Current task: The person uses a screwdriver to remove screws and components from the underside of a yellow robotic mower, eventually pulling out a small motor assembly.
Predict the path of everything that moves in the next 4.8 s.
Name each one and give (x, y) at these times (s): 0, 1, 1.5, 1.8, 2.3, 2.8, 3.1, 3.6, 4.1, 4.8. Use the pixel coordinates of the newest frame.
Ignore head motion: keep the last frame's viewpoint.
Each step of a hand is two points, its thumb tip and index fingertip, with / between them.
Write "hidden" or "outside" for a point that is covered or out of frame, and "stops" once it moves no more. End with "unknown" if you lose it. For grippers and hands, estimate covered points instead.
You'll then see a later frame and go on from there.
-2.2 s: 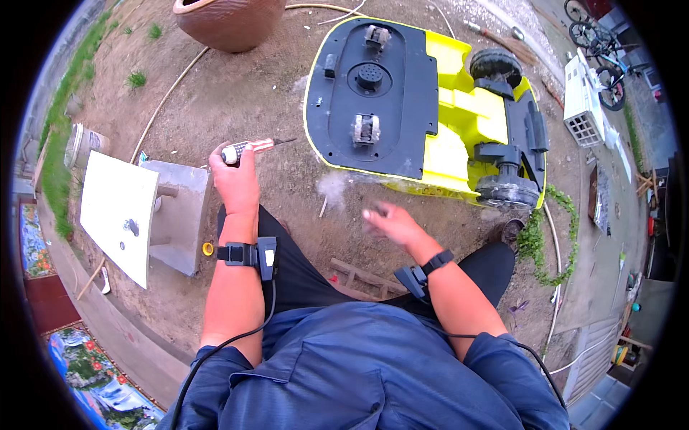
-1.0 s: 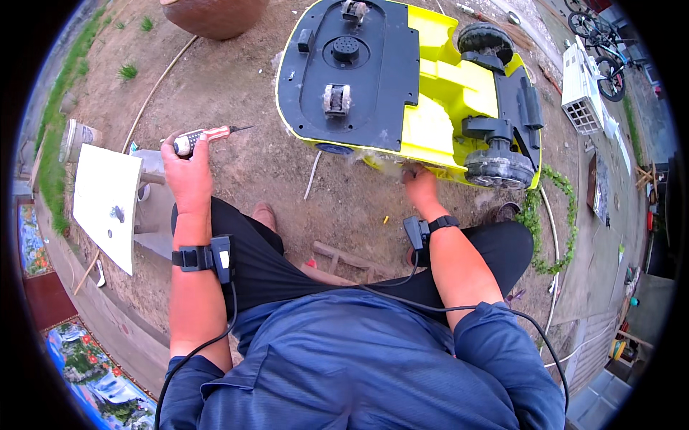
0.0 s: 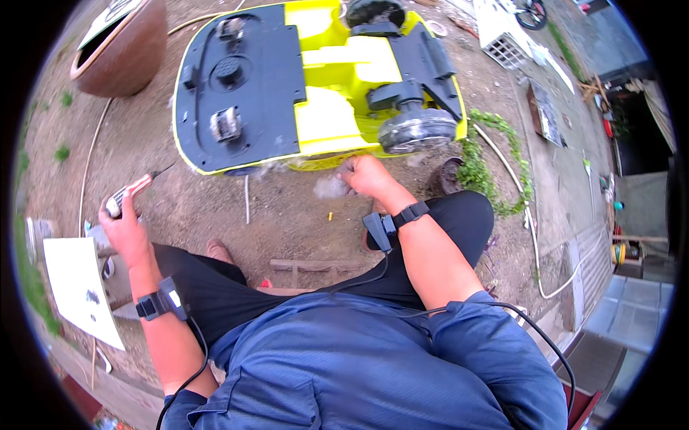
stars-and-stripes screwdriver: (131, 191) (133, 177) (125, 177) (130, 174) (132, 171) (129, 168) (131, 167) (112, 169) (93, 175) (96, 171)
clump of white fluff: (332, 187) (584, 250) (569, 265) (570, 273) (495, 279) stops
purple-leaved plant stem: hidden (494, 251) (494, 251) (494, 251) (494, 251) (494, 251) (494, 251) (494, 251) (494, 251) (514, 267)
left hand: (123, 192)/(113, 195) (125, 172)/(125, 174) (117, 176)/(128, 167) (122, 171)/(135, 162) (125, 169)/(138, 160) (124, 166)/(137, 158) (125, 163)/(131, 161) (104, 163)/(109, 167) (81, 173)/(87, 178) (85, 169)/(90, 173)
right hand: (338, 175)/(337, 177) (585, 263)/(581, 263) (582, 273)/(579, 271) (582, 276)/(580, 275) (582, 282)/(582, 283) (594, 273)/(591, 274) (586, 268)/(584, 269) (505, 285)/(507, 281) (487, 279)/(485, 278) (493, 284)/(493, 281)

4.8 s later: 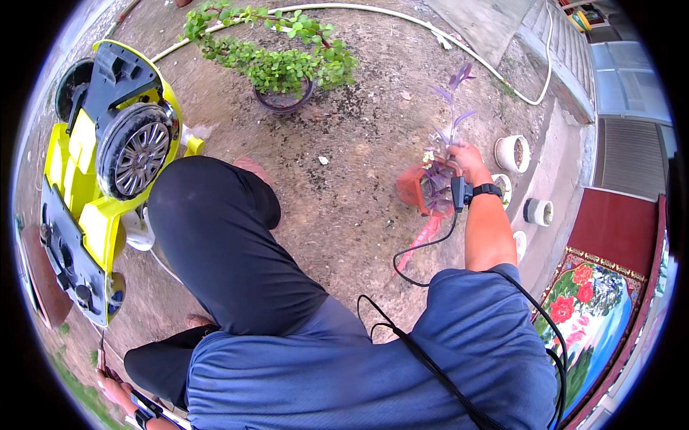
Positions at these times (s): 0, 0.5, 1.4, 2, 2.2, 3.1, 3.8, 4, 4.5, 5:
stars-and-stripes screwdriver: (101, 359) (99, 360) (102, 351) (103, 363) (102, 354) (101, 356) (100, 355) (100, 355) (98, 359) (86, 368)
purple-leaved plant stem: (453, 110) (473, 118) (495, 133) (490, 136) (501, 142) (513, 162) (440, 147) stops
left hand: (97, 366)/(101, 363) (93, 367)/(96, 362) (97, 360)/(100, 354) (98, 370)/(99, 362) (97, 364)/(98, 353) (96, 362)/(99, 357) (95, 362)/(98, 357) (97, 363)/(100, 358) (94, 369)/(96, 362) (95, 378)/(87, 376)
right hand: (446, 146)/(444, 141) (453, 145)/(450, 138) (474, 142)/(472, 133) (461, 141)/(460, 132) (469, 145)/(468, 136) (477, 151)/(476, 141) (494, 156)/(494, 147) (495, 153)/(495, 146) (494, 150)/(493, 142) (521, 112)/(517, 100)

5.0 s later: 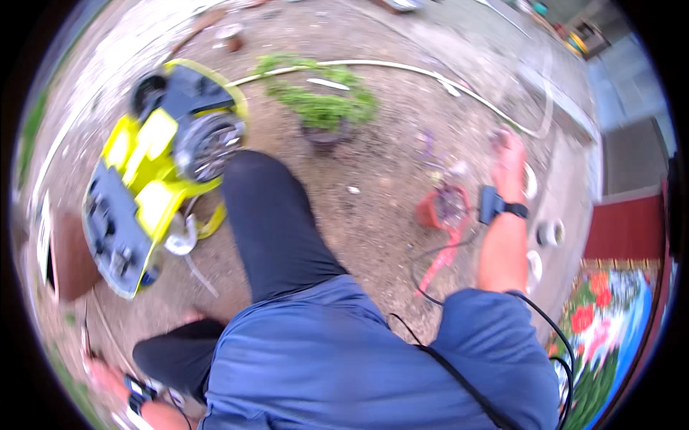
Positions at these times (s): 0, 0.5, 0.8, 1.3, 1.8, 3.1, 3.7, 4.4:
stars-and-stripes screwdriver: (86, 342) (66, 310) (68, 284) (79, 288) (74, 289) (63, 239) (64, 235) (68, 228)
left hand: (93, 354)/(85, 350) (61, 312)/(52, 320) (65, 281)/(51, 286) (78, 284)/(66, 286) (74, 286)/(63, 289) (63, 239)/(51, 238) (65, 236)/(53, 231) (69, 226)/(58, 220)
right hand: (504, 132)/(501, 124) (175, 71)/(166, 60) (137, 249)/(125, 236) (142, 268)/(121, 249) (142, 268)/(122, 248) (156, 269)/(126, 256) stops

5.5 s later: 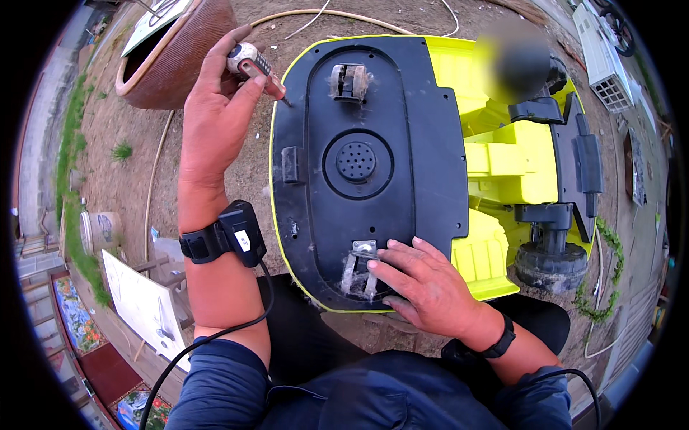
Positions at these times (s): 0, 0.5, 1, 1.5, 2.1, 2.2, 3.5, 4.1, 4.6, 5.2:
stars-and-stripes screwdriver: (257, 71) (262, 69) (264, 67) (265, 66) (277, 60) (276, 61) (277, 64) (276, 61) (281, 58) (275, 59)
left hand: (269, 72)/(248, 30) (272, 66)/(255, 30) (276, 66)/(257, 26) (284, 72)/(271, 51) (311, 76)/(283, 65) (310, 78)/(285, 65) (301, 89)/(292, 72) (298, 87)/(288, 75) stops
right hand: (394, 301)/(371, 262) (393, 299)/(371, 260) (393, 300)/(371, 261) (409, 293)/(393, 239) (264, 55)/(279, 27) (264, 57)/(277, 30) (250, 66)/(251, 42) (264, 60)/(270, 36) (257, 60)/(260, 40) (255, 60)/(262, 35)

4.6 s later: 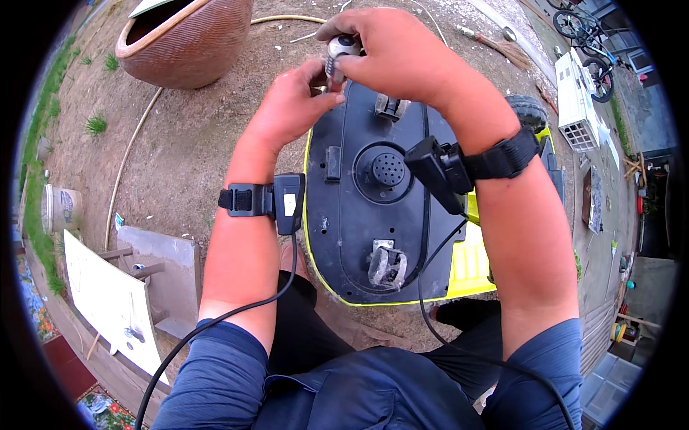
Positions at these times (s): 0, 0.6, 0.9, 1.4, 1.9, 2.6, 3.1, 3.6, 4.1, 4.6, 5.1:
stars-and-stripes screwdriver: (338, 64) (331, 63) (333, 64) (331, 62) (329, 64) (334, 67) (352, 27) (455, 84) (431, 90) (407, 89) (417, 83)
left hand: (340, 98)/(332, 82) (341, 97)/(331, 84) (343, 96)/(333, 79) (344, 97)/(330, 83) (345, 98)/(330, 81) (345, 100)/(329, 85) (314, 68)/(310, 62) (333, 89)/(328, 74) (336, 91)/(328, 74) stops
right hand: (330, 60)/(329, 42) (327, 59)/(330, 38) (334, 56)/(331, 30) (335, 57)/(332, 32) (330, 63)/(334, 36) (332, 49)/(335, 24) outside (471, 69)/(476, 45) (444, 84)/(449, 58) (427, 85)/(406, 54) (417, 75)/(418, 55)

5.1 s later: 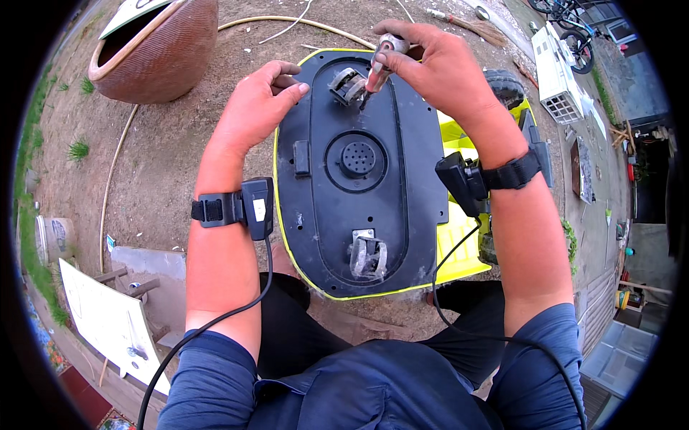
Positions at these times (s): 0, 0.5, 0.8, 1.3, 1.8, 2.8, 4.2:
stars-and-stripes screwdriver: (381, 67) (375, 67) (389, 65) (393, 67) (386, 74) (376, 73) (444, 223)
left hand: (304, 88)/(294, 70) (312, 90)/(302, 71) (344, 108)/(334, 68) (315, 86)/(308, 62) (283, 115)/(273, 102) (286, 117)/(275, 103) (271, 123)/(260, 108)
right hand: (380, 58)/(380, 38) (355, 55)/(384, 39) (387, 58)/(397, 33) (401, 65)/(399, 41) (384, 70)/(391, 50) (380, 70)/(376, 44) (449, 241)/(454, 215)

